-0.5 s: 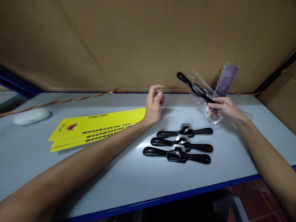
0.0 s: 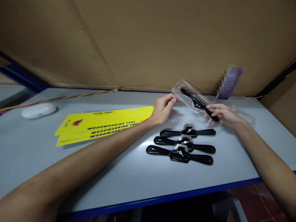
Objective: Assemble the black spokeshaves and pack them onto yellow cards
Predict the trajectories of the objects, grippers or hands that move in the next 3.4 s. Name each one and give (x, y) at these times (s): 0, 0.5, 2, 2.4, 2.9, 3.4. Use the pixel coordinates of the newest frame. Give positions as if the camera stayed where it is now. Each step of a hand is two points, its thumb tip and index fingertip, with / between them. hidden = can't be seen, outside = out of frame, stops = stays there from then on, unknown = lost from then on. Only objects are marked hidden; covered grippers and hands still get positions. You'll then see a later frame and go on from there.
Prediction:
black spokeshave: (199, 104) (199, 110) (194, 117) stops
clear plastic blister cover: (197, 102) (200, 109) (193, 118) stops
yellow card with white printed back: (105, 120) (105, 120) (118, 112) (109, 118) (121, 129) (121, 131)
left hand: (175, 99)/(177, 103) (167, 85)/(170, 94) (160, 113)/(156, 102) (150, 102)/(152, 90) (161, 118)/(162, 110) (162, 117)/(162, 115)
right hand: (210, 115)/(205, 111) (206, 111)/(208, 111) (202, 120)/(195, 107) (195, 125)/(193, 109) (194, 125)/(192, 109) (195, 124)/(193, 106)

